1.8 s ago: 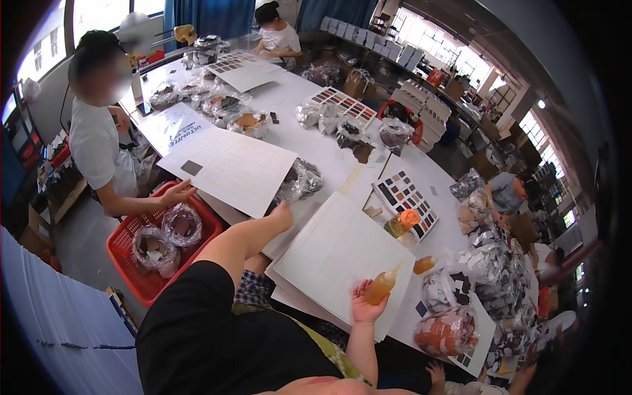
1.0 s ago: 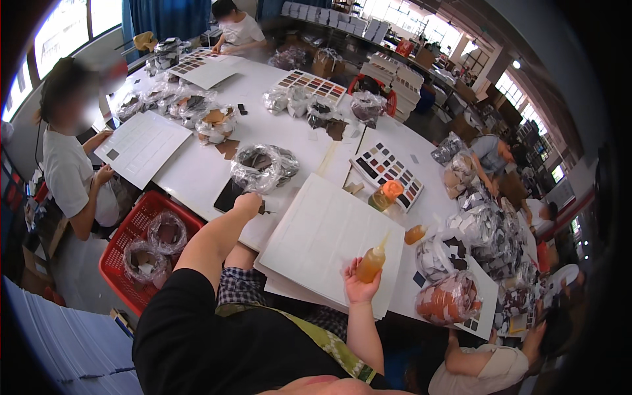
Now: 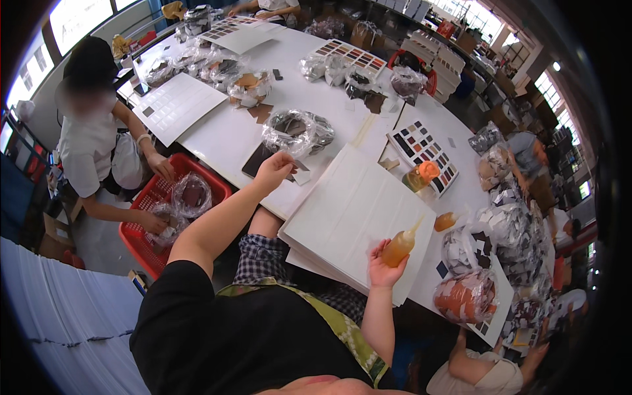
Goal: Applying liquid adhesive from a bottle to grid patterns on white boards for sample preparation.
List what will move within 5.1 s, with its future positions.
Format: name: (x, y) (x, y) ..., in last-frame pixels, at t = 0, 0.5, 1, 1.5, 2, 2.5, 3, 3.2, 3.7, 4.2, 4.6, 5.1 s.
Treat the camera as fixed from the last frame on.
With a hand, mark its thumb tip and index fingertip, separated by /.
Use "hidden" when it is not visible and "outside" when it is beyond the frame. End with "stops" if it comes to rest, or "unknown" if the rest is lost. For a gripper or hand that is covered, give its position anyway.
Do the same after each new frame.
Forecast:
amber glue squeeze bottle: (399, 248) (398, 248) (395, 248) (421, 272) (393, 308) (389, 307) (385, 315) (383, 314) (377, 310) (376, 304) (386, 311) (388, 308)
white grid board: (359, 218) (359, 218) (359, 218) (359, 218) (374, 233) (378, 235) stops
dark brown rectangular swatch: (300, 166) (297, 206) (311, 225) (321, 238) (331, 265) (328, 272) (309, 271) (312, 270) (313, 255) (328, 247) (356, 254) (368, 266)
left hand: (292, 166)/(295, 164) (287, 209)/(288, 203) (305, 223)/(304, 218) (312, 230)/(313, 230) (324, 256)/(325, 256) (320, 265)/(321, 265) (305, 263)/(308, 259) (309, 264)/(314, 254) (305, 254)/(312, 249) (319, 244)/(328, 240) (349, 252)/(358, 251) (363, 264)/(370, 264)
right hand: (409, 255)/(396, 241) (408, 256)/(395, 241) (406, 255)/(396, 240) (430, 284)/(426, 261) (386, 313)/(408, 311) (387, 313)/(404, 311) (377, 319)/(398, 320) (375, 319)/(395, 320) (370, 315)/(391, 316) (369, 310)/(388, 309) (392, 320)/(394, 308) (397, 316)/(394, 302)

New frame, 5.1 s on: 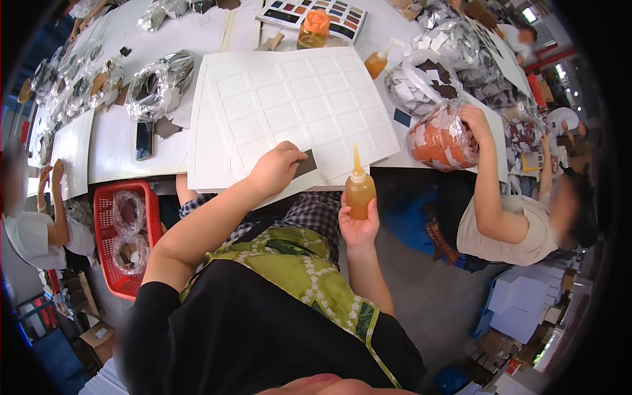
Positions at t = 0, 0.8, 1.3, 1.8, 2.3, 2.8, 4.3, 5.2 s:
amber glue squeeze bottle: (359, 194) (355, 196) (355, 197) (334, 214) (341, 224) (331, 221) (317, 177) (308, 148)
dark brown rectangular swatch: (304, 163) (304, 159) (306, 160) (308, 162) (317, 164) (317, 164) (324, 158) hidden
left hand: (296, 165)/(304, 159) (308, 211)/(309, 169) (310, 204)/(308, 167) (261, 200)/(269, 204) (274, 206)/(282, 206) stops
right hand: (375, 199)/(363, 183) (371, 200)/(361, 186) (369, 202)/(360, 188) (331, 226)/(355, 212) (334, 234)/(358, 226) (325, 232)/(349, 221) (312, 189)/(334, 174) (304, 158)/(326, 144)

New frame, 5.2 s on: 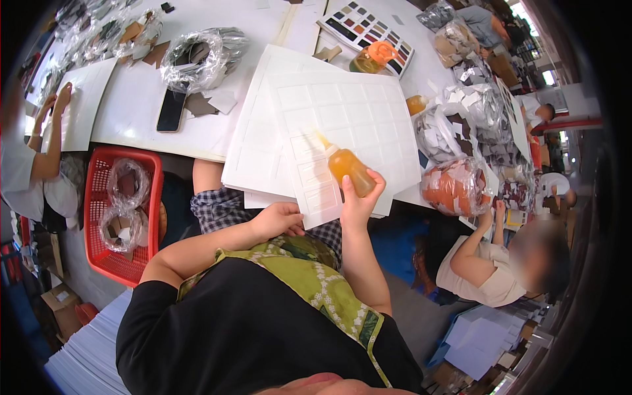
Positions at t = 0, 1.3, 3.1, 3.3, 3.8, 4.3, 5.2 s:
amber glue squeeze bottle: (350, 171) (332, 137) (364, 151) (372, 157) (375, 177) (376, 187) (377, 209)
right hand: (344, 179)/(365, 172) (328, 144)/(350, 134) (361, 156)/(381, 151) (368, 161)/(386, 157) (372, 181)/(390, 178) (369, 192)/(390, 190) (372, 215)/(392, 212)

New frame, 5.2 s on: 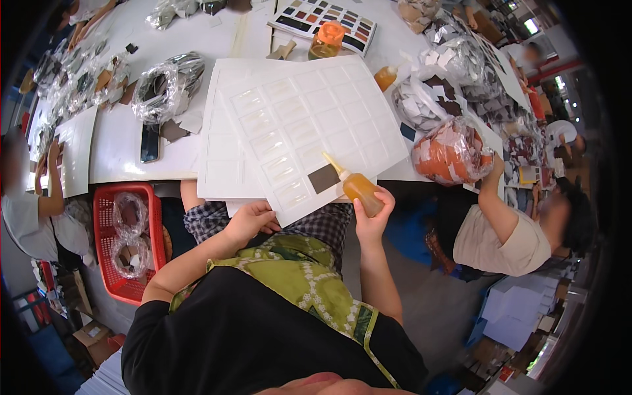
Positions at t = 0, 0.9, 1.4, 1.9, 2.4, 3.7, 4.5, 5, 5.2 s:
amber glue squeeze bottle: (361, 194) (369, 216) (372, 201) (369, 210) (391, 216) (377, 193) (373, 200) (362, 190) (366, 178)
white grid board: (316, 134) (308, 137) (307, 137) (302, 140) stops
dark brown rectangular swatch: (323, 178) (305, 179) (305, 180) (287, 187) (284, 187) (287, 189) (302, 191) stops
left hand: (274, 212)/(280, 214) (246, 205)/(251, 209) (247, 206)/(254, 209) (228, 210)/(232, 213) (223, 209)/(231, 209) (226, 207)/(233, 208) (245, 219)/(249, 220) (246, 217)/(251, 218) unknown
right hand: (357, 201)/(378, 194) (364, 223)/(386, 217) (372, 208)/(387, 201) (373, 216)/(384, 208) (387, 222)/(407, 218) (375, 198)/(395, 192) (369, 205)/(389, 200) (359, 196)/(378, 188) (363, 185)/(380, 178)

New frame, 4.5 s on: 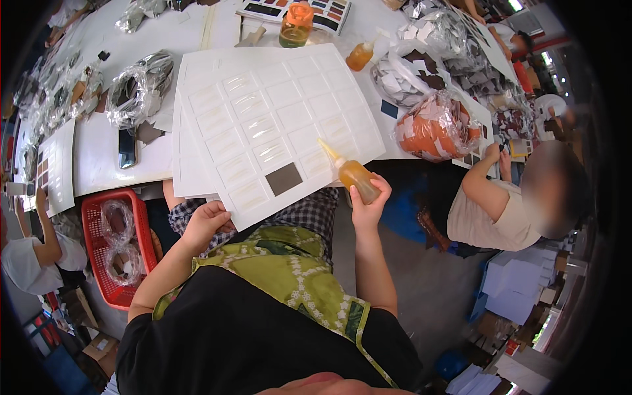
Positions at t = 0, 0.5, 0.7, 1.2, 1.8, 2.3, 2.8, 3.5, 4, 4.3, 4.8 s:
amber glue squeeze bottle: (357, 182) (345, 172) (349, 159) (345, 146) (336, 135) (324, 123) (319, 109) (330, 98) (370, 114) (340, 119) (336, 144)
white grid board: (281, 129) (282, 129) (282, 129) (282, 130) (282, 130) (282, 130) (283, 129) (287, 128) (161, 95) (92, 96) (104, 111)
dark brown rectangular swatch: (283, 179) (285, 178) (286, 179) (288, 180) (290, 182) (290, 182) (291, 181) (295, 181) (155, 152) (86, 122) (101, 151)
right hand: (354, 187)/(374, 181) (342, 179)/(362, 170) (345, 167)/(364, 159) (340, 153)/(360, 145) (332, 140)/(353, 131) (324, 127)/(343, 117) (319, 112)/(338, 102) (324, 99)/(343, 92) (389, 123)/(362, 93) (361, 125)/(342, 105) (353, 147)/(343, 130)

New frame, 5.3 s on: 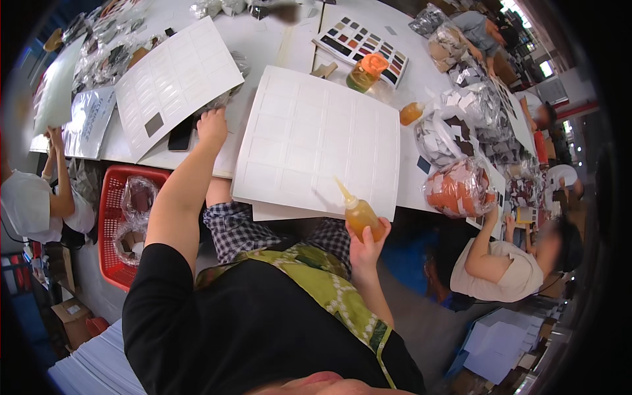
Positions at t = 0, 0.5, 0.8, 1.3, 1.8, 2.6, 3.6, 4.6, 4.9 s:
amber glue squeeze bottle: (362, 219) (402, 223) (407, 219) (425, 194) (358, 226) (353, 228) (357, 223) (373, 235) (371, 234)
gray-brown rectangular swatch: hidden (216, 131) (225, 165) (243, 175) (243, 184) (249, 188) (274, 172) (323, 175) (325, 176)
stack of white grid boards: (319, 143) (319, 143) (317, 145) (330, 143) (338, 143) stops
left hand: (224, 122)/(222, 108) (207, 133)/(207, 129) (223, 164)/(230, 162) (239, 174)/(244, 172) (235, 182)/(233, 176) (240, 187)/(239, 184) (264, 178)/(268, 168) (314, 177)/(318, 173) (316, 187)/(324, 168)
right hand: (367, 226)/(381, 217) (408, 235)/(410, 226) (412, 230)/(412, 218) (428, 207)/(429, 199) (353, 233)/(377, 225) (346, 236)/(367, 233) (354, 229)/(375, 224) (383, 241)/(385, 233) (380, 241)/(383, 234)

